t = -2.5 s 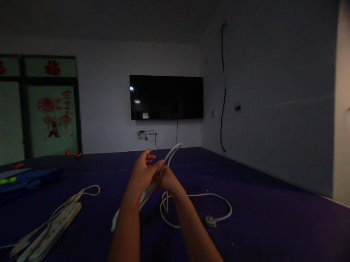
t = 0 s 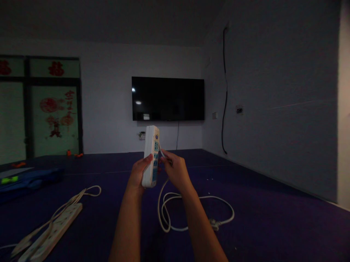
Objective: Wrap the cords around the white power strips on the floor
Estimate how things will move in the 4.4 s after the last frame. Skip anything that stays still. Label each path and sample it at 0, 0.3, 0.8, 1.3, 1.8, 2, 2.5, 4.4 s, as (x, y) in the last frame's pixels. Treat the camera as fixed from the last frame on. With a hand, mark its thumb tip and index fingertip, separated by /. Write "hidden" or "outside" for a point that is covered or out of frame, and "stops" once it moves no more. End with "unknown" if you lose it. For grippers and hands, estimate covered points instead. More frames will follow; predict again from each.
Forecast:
white power strip with blue sockets and cord: (151, 156) (151, 154) (155, 152) (156, 173) (167, 196) (167, 175) (142, 152) (169, 174)
left hand: (154, 154)/(157, 158) (158, 158)/(156, 157) (157, 163)/(145, 147) (152, 186)/(156, 168) (154, 214)/(167, 183) (157, 195)/(165, 166) (147, 158)/(140, 147) (167, 190)/(173, 171)
right hand: (162, 158)/(157, 150) (160, 162)/(153, 163) (163, 165)/(159, 164) (162, 166)/(161, 166) (171, 167)/(174, 166) (170, 162)/(171, 167) (159, 164)/(159, 171) unknown

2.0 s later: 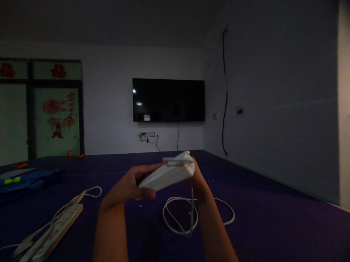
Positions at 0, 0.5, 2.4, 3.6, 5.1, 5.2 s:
white power strip with blue sockets and cord: (167, 175) (142, 153) (169, 175) (159, 150) (166, 155) (165, 158)
left hand: (157, 195)/(165, 167) (147, 159)/(140, 148) (167, 190)/(173, 172) (164, 159)/(152, 147) (155, 156)/(172, 165) (155, 157)/(172, 165)
right hand: (170, 163)/(171, 168) (159, 165)/(160, 172) unknown

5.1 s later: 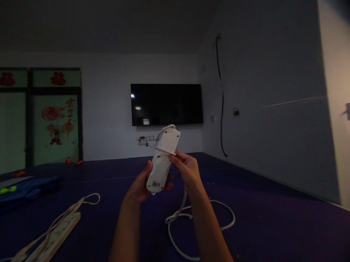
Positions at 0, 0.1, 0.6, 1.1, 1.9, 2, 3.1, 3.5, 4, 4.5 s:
white power strip with blue sockets and cord: (163, 159) (162, 162) (162, 159) (156, 157) (167, 153) (167, 153) (160, 163) (161, 163) (166, 157) (164, 154)
left hand: (152, 160)/(169, 168) (151, 161)/(169, 169) (156, 161)/(161, 170) (156, 165)/(152, 163) (166, 166)/(153, 159) (167, 167)/(153, 158) (153, 160)/(162, 165) (158, 163)/(163, 169) (167, 164)/(166, 163) (166, 164)/(158, 153)
right hand: (170, 156)/(167, 152) (168, 157)/(165, 153) (168, 158)/(168, 154) (170, 156)/(171, 155) (168, 156)/(175, 149) (169, 155)/(175, 149) (167, 158)/(166, 154) (168, 159)/(169, 171) (172, 158)/(169, 165) (172, 160)/(172, 167)

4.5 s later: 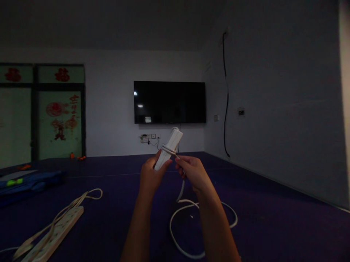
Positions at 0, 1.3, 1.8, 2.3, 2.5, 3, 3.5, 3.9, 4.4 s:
white power strip with blue sockets and cord: (167, 152) (163, 157) (160, 157) (155, 151) (158, 151) (162, 153) (160, 154) (161, 152) (169, 149)
left hand: (169, 162)/(161, 151) (158, 161)/(167, 164) (163, 168)/(163, 168) (161, 164)/(157, 165) (160, 164)/(157, 160) (160, 164)/(156, 160) (157, 166)/(152, 160) (158, 165)/(152, 160) (164, 164)/(156, 156)
right hand: (175, 158)/(175, 165) (167, 154)/(165, 158) (165, 158)/(162, 158) (162, 163)/(159, 159) (161, 162)/(160, 158) (159, 159)/(160, 156) (168, 160)/(167, 170) (163, 159)/(160, 164) (165, 155)/(171, 161)

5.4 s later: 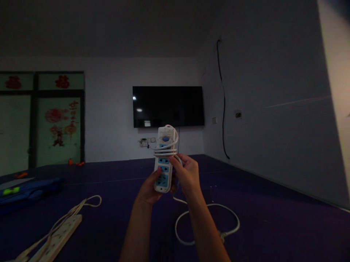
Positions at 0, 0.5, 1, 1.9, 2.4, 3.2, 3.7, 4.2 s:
white power strip with blue sockets and cord: (165, 159) (168, 157) (164, 153) (167, 153) (173, 152) (164, 158) (160, 154) (163, 153)
left hand: (162, 167)/(172, 172) (167, 166)/(170, 168) (169, 165)/(166, 165) (167, 167)/(162, 161) (173, 169)/(166, 158) (168, 175)/(162, 169) (165, 169)/(156, 163) (161, 167)/(154, 161)
right hand: (170, 156)/(167, 158) (172, 157)/(170, 161) (170, 162)/(170, 166) (163, 164)/(165, 169) (169, 158)/(172, 167) (163, 161)/(164, 166) (164, 166)/(167, 169) (161, 165)/(164, 167)

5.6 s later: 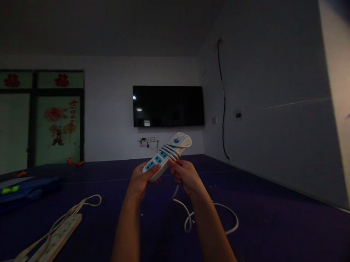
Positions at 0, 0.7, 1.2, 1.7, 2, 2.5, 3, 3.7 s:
white power strip with blue sockets and cord: (166, 156) (162, 154) (168, 154) (175, 154) (176, 154) (162, 157) (162, 158) (154, 157)
left hand: (161, 165)/(159, 164) (160, 165)/(151, 156) (165, 167)/(156, 155) (165, 167)/(162, 157) (169, 168)/(163, 156) (156, 160)/(163, 169) (151, 160)/(156, 173) (136, 165)/(144, 173)
right hand: (169, 159)/(171, 167) (165, 164)/(166, 168) (167, 161)/(169, 171) (167, 156)/(167, 161) (170, 156)/(170, 158) (156, 169)/(159, 161) (155, 170)/(158, 167) (150, 172)/(153, 175)

